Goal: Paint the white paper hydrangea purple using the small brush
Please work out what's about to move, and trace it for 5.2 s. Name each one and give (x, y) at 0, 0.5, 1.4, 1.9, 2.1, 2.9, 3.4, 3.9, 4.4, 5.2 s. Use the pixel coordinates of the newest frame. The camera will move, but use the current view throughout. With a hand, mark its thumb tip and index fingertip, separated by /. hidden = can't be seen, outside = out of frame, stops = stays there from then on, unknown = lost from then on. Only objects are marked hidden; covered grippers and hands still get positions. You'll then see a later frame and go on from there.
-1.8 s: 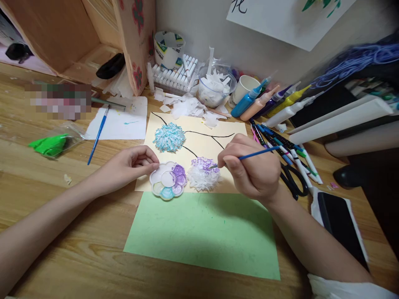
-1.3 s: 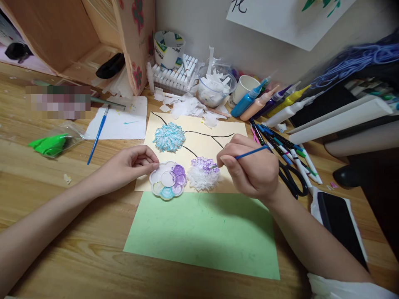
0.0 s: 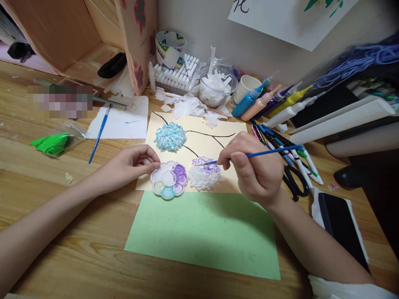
small blue paintbrush: (249, 155) (247, 155) (215, 167) (257, 151) (251, 151) (246, 150) (249, 147) (257, 150) (236, 164) (243, 147)
right hand: (231, 154)/(218, 170) (230, 154)/(218, 170) (202, 170)/(194, 174) (237, 150)/(220, 163) (236, 147)/(223, 165) (235, 146)/(226, 166) (238, 143)/(227, 164) (243, 146)/(228, 167) (218, 163)/(208, 173) (230, 145)/(220, 162)

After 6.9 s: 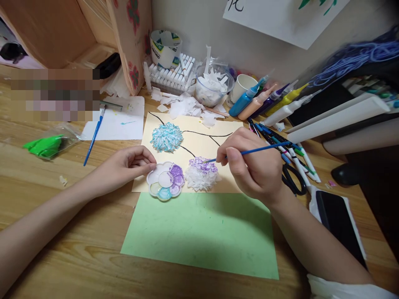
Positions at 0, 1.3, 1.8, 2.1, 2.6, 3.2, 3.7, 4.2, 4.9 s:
small blue paintbrush: (246, 153) (216, 169) (240, 156) (243, 153) (237, 158) (231, 157) (242, 149) (246, 150) (244, 152)
right hand: (222, 150)/(217, 167) (201, 170)/(194, 176) (224, 154)/(215, 170) (223, 153)/(214, 169) (223, 156)/(215, 172) (219, 155)/(212, 169) (226, 148)/(217, 164) (227, 150)/(216, 166) (225, 151)/(213, 166)

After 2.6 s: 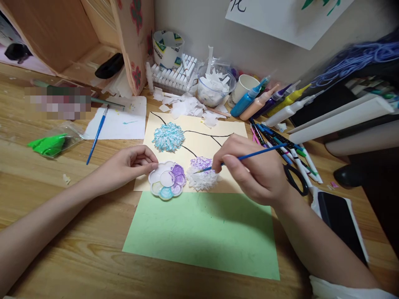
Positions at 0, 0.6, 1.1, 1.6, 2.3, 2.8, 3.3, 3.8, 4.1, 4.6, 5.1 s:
small blue paintbrush: (240, 158) (233, 157) (245, 149) (248, 151) (246, 152) (229, 158) (235, 153) (237, 152) (234, 155) (240, 161) (243, 161)
right hand: (226, 156)/(218, 171) (222, 154)/(215, 169) (229, 148)/(219, 164) (230, 150)/(219, 166) (227, 151)/(215, 165) (217, 156)/(210, 169) (219, 153)/(211, 165) (224, 152)/(215, 166) (220, 155)/(213, 169) (219, 159)/(214, 172) (218, 159)/(214, 172)

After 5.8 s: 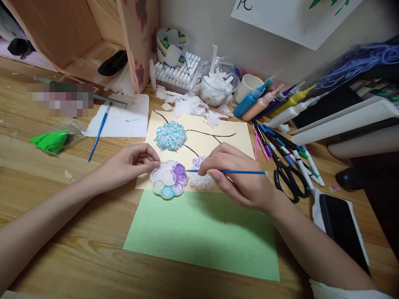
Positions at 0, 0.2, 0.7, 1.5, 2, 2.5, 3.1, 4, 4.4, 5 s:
small blue paintbrush: (224, 172) (258, 166) (250, 163) (242, 162) (254, 165) (244, 163) (247, 163) (250, 165) (253, 166) (221, 171)
right hand: (207, 173)/(200, 179) (230, 162)/(218, 175) (226, 161)/(221, 175) (223, 159)/(218, 174) (226, 161)/(220, 176) (222, 161)/(218, 175) (222, 161)/(218, 174) (225, 161)/(222, 176) (229, 162)/(223, 178) (208, 170)/(202, 177)

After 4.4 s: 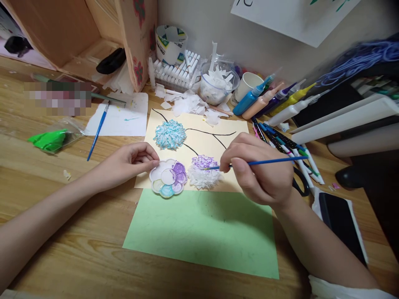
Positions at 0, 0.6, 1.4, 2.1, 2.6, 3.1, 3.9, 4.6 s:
small blue paintbrush: (253, 164) (220, 169) (249, 162) (250, 165) (284, 161) (288, 182) (290, 201) (304, 175)
flower-shaped paint palette: (168, 178) (168, 178) (168, 178) (168, 178) (168, 178) (166, 175) (202, 157) (219, 162)
left hand: (163, 168)/(158, 163) (165, 166)/(158, 164) (164, 167)/(158, 164) (163, 167)/(157, 164) (163, 164)/(157, 163) (162, 165)/(154, 161) (198, 143)/(186, 135) (222, 114)/(216, 116)
right hand: (228, 160)/(223, 176) (208, 169)/(201, 175) (231, 159)/(225, 174) (228, 160)/(226, 178) (252, 151)/(235, 170) (295, 178)/(272, 174) (296, 216)/(278, 202) (315, 174)/(299, 175)

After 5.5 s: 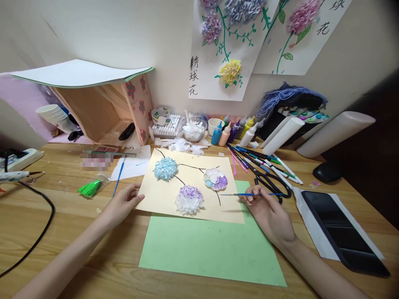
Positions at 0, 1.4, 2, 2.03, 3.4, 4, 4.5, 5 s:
small blue paintbrush: (253, 194) (245, 177) (248, 183) (246, 183) (225, 199) (223, 198) stops
cream sheet with paper hydrangeas: (190, 184) (183, 189) (181, 187) (181, 188) (185, 187) stops
left hand: (151, 196)/(147, 190) (152, 181)/(143, 193) (154, 181)/(145, 193) stops
right hand: (261, 188)/(257, 196) (243, 177)/(235, 179) (242, 183)/(234, 186) (242, 183)/(233, 186) (227, 201)/(215, 202) (226, 199)/(213, 199) stops

